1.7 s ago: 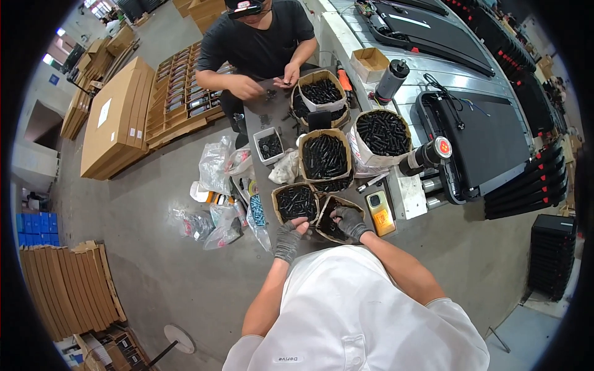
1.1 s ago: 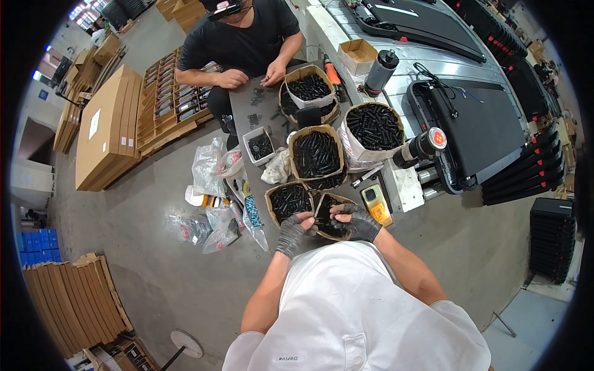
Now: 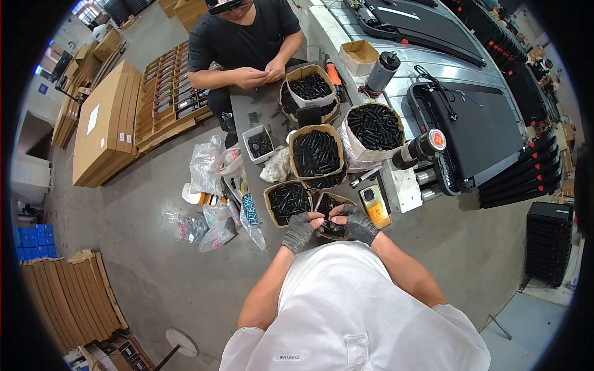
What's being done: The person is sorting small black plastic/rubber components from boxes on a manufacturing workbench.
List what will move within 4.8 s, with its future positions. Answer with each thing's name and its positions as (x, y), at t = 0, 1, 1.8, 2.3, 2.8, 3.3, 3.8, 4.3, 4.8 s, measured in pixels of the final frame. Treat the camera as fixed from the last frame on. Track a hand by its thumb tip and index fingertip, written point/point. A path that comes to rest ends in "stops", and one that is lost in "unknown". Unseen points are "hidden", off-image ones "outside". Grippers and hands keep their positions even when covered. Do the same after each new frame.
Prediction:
handful of black bolts: (320, 222) (321, 214) (322, 213) (316, 215) (310, 220) (307, 221) (307, 223) (319, 219) (322, 219)
left hand: (321, 219)/(322, 215) (318, 211)/(321, 207) (318, 208)/(321, 206) (312, 212)/(316, 209) (305, 215)/(309, 212) (302, 218)/(306, 215) (303, 219)/(306, 215) (316, 214)/(319, 213) (320, 214)/(325, 215)

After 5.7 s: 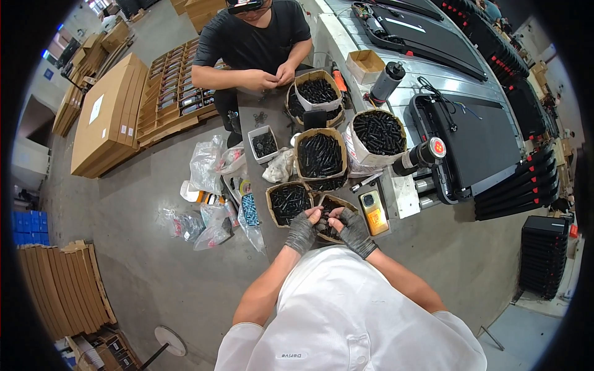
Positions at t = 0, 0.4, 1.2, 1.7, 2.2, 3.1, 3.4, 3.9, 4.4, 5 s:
handful of black bolts: (321, 215) (322, 215) (328, 211) (326, 169) hidden hidden hidden hidden hidden hidden
handful of black bolts: hidden hidden hidden hidden hidden hidden (287, 198) (280, 222) (293, 224) (306, 225)
left hand: (317, 211)/(321, 207) (318, 211)/(322, 208) (324, 217)/(326, 208) (285, 216)/(287, 212) (291, 208)/(292, 199) (289, 205)/(285, 196) (291, 205)/(288, 198) (286, 223)/(284, 217) (298, 224)/(297, 219) (311, 225)/(310, 221)
right hand: (332, 220)/(332, 215) (331, 224)/(332, 215) (336, 208)/(336, 202) (326, 172)/(326, 167) (333, 177)/(333, 171) (338, 230)/(339, 226) (340, 231)/(341, 229) (321, 224)/(323, 209) (325, 219)/(323, 215) (340, 217)/(330, 215)

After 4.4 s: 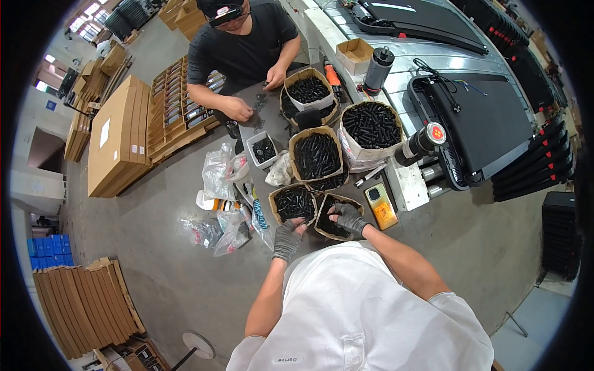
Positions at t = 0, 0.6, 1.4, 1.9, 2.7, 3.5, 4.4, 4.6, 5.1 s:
handful of black bolts: (299, 225) (311, 225) (317, 221) (322, 220) (319, 220) (319, 219) (322, 213) stops
left hand: (303, 225)/(303, 220) (316, 225)/(315, 221) (318, 220)/(318, 218) (322, 218)/(322, 215) (319, 218)/(319, 216) (320, 219)/(319, 216) (322, 212)/(321, 209) stops
right hand: (331, 218)/(330, 214) (344, 215)/(334, 214) (340, 216)/(336, 217) (339, 217)/(335, 219) (342, 211)/(336, 211) (342, 216)/(336, 212) (336, 211)/(331, 208) stops

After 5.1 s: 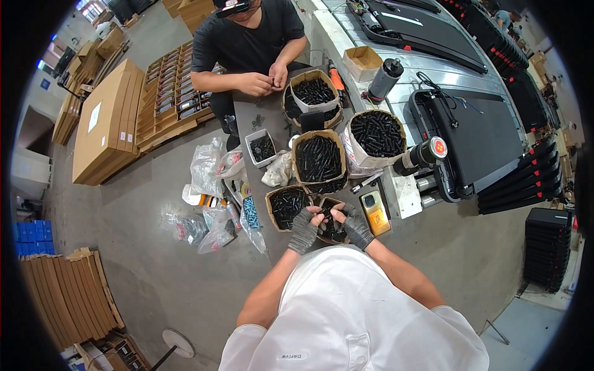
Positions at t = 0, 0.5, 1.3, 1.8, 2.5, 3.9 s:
right hand: (334, 211)/(332, 210) (331, 216)/(330, 212) (347, 209)/(332, 209) (343, 224)/(331, 211) (342, 215)/(335, 214) (340, 215)/(336, 212)

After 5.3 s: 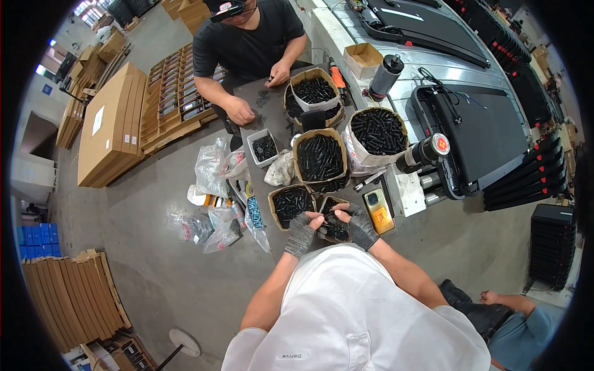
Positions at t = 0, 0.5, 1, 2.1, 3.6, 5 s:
handful of black bolts: (321, 219) (322, 218) (322, 217) (321, 220) (291, 171) hidden
handful of small black washers: (336, 218) (336, 217) (333, 218) (330, 222) (328, 214) (348, 224)
left hand: (321, 217)/(322, 217) (321, 217)/(323, 218) (320, 216)/(322, 214) (324, 227)/(326, 218) (295, 179)/(297, 174) (282, 216)/(284, 206)
right hand: (337, 214)/(334, 209) (337, 212)/(334, 205) (332, 216)/(331, 211) (327, 223)/(328, 218) (331, 204)/(320, 207) (352, 219)/(345, 215)

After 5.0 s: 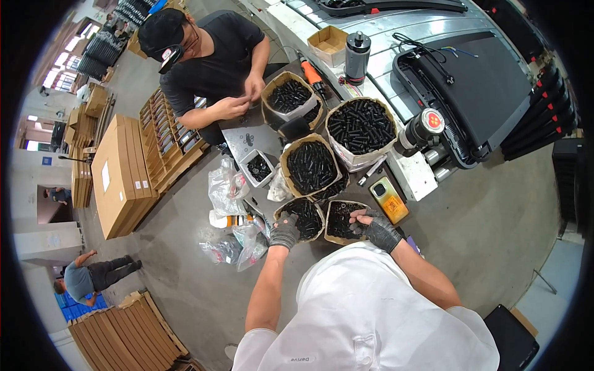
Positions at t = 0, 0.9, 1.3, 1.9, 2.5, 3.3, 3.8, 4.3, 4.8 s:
handful of black bolts: hidden (299, 217) (298, 220) (326, 225) (328, 220) (333, 223) stops
handful of small black washers: (358, 224) (360, 223) (358, 222) (340, 224) (342, 222) (346, 223) stops
left hand: (295, 227)/(295, 217) (300, 228)/(304, 221) (302, 222)/(302, 216) (328, 227)/(329, 221) (330, 219)/(331, 215) (336, 226)/(334, 219) (331, 227)/(332, 221) stops
right hand: (361, 218)/(354, 215) (362, 216)/(355, 214) (358, 216)/(352, 215) (335, 222)/(332, 218) (341, 220)/(336, 218) (343, 222)/(340, 217) (357, 217)/(342, 213) stops

